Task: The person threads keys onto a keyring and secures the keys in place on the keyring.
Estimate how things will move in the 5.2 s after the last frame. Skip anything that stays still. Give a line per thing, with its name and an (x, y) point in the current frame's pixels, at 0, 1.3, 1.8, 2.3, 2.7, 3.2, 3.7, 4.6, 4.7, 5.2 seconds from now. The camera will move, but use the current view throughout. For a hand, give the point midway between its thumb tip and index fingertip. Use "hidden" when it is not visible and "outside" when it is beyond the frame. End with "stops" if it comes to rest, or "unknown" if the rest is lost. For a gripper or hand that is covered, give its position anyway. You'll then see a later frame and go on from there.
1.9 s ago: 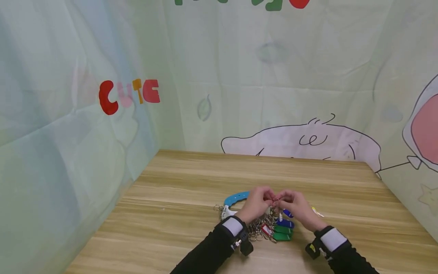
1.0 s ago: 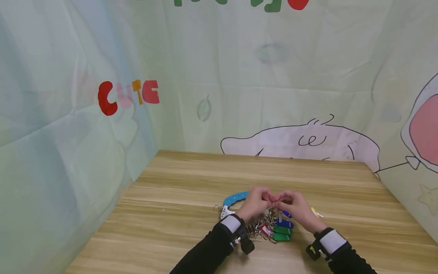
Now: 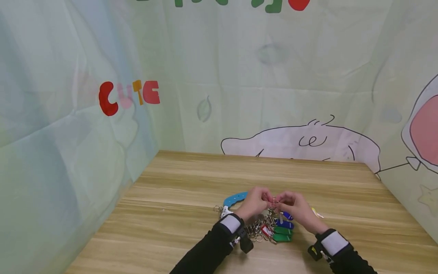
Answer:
key with blue tag: (286, 215) (287, 217) (288, 217) (284, 210) stops
right hand: (266, 202) (267, 204) (265, 206) (268, 206) (273, 200) (274, 198) stops

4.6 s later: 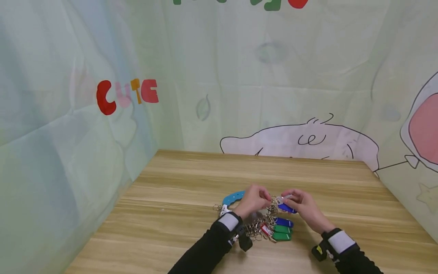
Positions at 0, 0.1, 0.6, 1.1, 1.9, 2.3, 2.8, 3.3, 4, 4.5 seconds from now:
key with blue tag: (286, 206) (286, 206) (286, 207) (286, 207) (280, 227) stops
key with yellow tag: (316, 213) (316, 213) (316, 213) (316, 213) (316, 213) (315, 215) (305, 194) (299, 199) (289, 212) (290, 213)
left hand: (262, 201) (262, 202) (262, 202) (262, 202) (266, 209) (267, 207) stops
right hand: (274, 195) (274, 195) (274, 195) (274, 196) (288, 194) (302, 202) (293, 191) (283, 188) (271, 205) (272, 202)

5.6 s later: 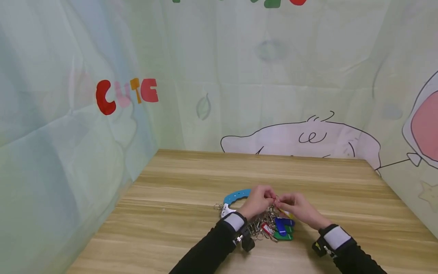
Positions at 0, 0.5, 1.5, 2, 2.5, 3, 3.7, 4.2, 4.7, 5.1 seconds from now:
key with yellow tag: (287, 214) (287, 215) (284, 215) (281, 214) (285, 213) (286, 213) (286, 210) (283, 210) (272, 210) (270, 212)

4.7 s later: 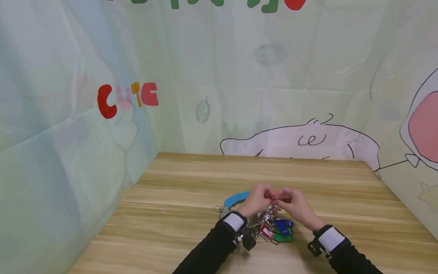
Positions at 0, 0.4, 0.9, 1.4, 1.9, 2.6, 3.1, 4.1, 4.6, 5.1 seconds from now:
key with yellow tag: (271, 212) (269, 214) (269, 214) (268, 214) (267, 213) (281, 205) (288, 200) stops
right hand: (266, 198) (266, 198) (266, 197) (266, 196) (266, 197) (268, 202) (275, 196) stops

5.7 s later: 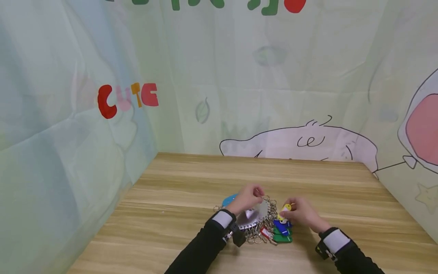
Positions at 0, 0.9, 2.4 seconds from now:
metal key organizer ring with blue handle: (248, 215) (252, 206) (241, 162)
key with blue tag: (281, 228) (281, 228) (260, 186)
key with yellow tag: (285, 212) (286, 216) (278, 187)
left hand: (253, 197) (245, 185) (236, 143)
right hand: (272, 210) (274, 209) (259, 186)

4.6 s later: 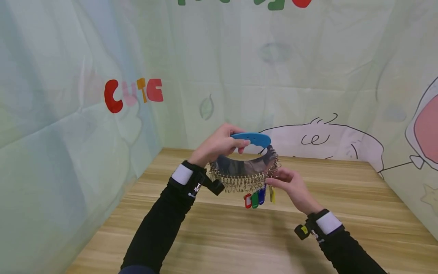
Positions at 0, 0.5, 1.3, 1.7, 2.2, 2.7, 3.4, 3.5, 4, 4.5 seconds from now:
key with yellow tag: (272, 194) (266, 193) (278, 188) (278, 183) (276, 189) (277, 188) (274, 187) (272, 188) (273, 189) (276, 188)
right hand: (260, 177) (256, 175) (260, 184) (261, 185) (253, 191) (254, 191) (254, 187) (253, 188) (251, 194) (256, 195)

